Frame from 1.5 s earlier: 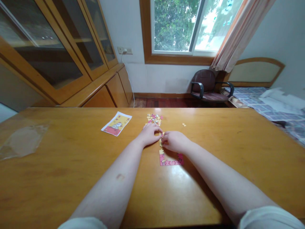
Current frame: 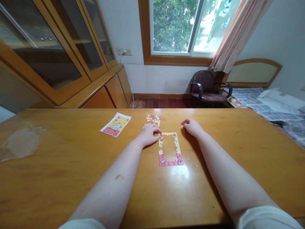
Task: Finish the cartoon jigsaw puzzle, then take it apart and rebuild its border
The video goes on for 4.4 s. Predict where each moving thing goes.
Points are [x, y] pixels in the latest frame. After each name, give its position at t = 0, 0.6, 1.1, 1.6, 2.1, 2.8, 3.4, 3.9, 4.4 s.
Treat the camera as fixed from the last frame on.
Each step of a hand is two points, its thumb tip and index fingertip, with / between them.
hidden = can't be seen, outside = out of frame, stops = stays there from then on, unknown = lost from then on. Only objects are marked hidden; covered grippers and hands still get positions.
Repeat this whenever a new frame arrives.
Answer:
yellow jigsaw piece: [182, 127] [182, 128] [160, 147] [161, 147] [161, 148] [161, 148] [161, 148] [161, 148] hidden
left hand: [161, 136]/[161, 135] [160, 135]/[160, 134] [161, 136]/[160, 134] [160, 135]/[160, 134] [160, 135]/[160, 134] [160, 136]/[160, 134] [160, 136]/[160, 134] [160, 134]/[160, 133] [156, 128]/[157, 127]
right hand: [185, 126]/[182, 125] [183, 128]/[182, 128] [164, 147]/[162, 146] [164, 148]/[161, 149] [165, 147]/[162, 148] [164, 148]/[162, 148] [164, 147]/[161, 149] [163, 146]/[160, 147] [179, 141]/[179, 132]

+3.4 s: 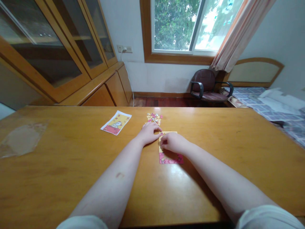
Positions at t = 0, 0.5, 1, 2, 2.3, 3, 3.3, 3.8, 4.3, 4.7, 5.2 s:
left hand: [161, 134]/[161, 133] [161, 133]/[161, 132] [157, 126]/[158, 126] [160, 160]/[162, 148] [161, 161]/[162, 146] [159, 159]/[159, 147] [149, 133]/[148, 134] [145, 124]/[149, 120] [152, 127]/[155, 125] stops
right hand: [164, 146]/[162, 147] [163, 145]/[160, 145] [180, 140]/[179, 131] [181, 161]/[177, 146] [179, 164]/[175, 142] [174, 162]/[170, 141] [172, 135]/[172, 126] [163, 121]/[162, 117] [161, 125]/[159, 122] [162, 123]/[162, 122] [166, 120]/[165, 119]

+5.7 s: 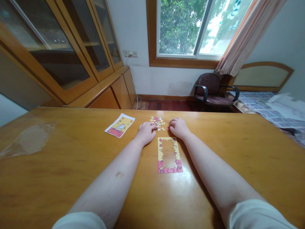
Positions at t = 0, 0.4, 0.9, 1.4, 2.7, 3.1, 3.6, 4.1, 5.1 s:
left hand: [154, 130]/[158, 130] [153, 130]/[157, 128] [154, 130]/[157, 130] [159, 134]/[162, 130] [158, 133]/[161, 128] [157, 132]/[160, 129] [157, 131]/[155, 123] [157, 130]/[156, 124] [151, 128]/[155, 127]
right hand: [170, 127]/[168, 129] [167, 129]/[164, 129] [160, 134]/[158, 126] [166, 125]/[164, 124] [171, 125]/[167, 125] [170, 125]/[166, 126] [167, 126]/[165, 124] [160, 131]/[160, 124] [160, 129]/[160, 122]

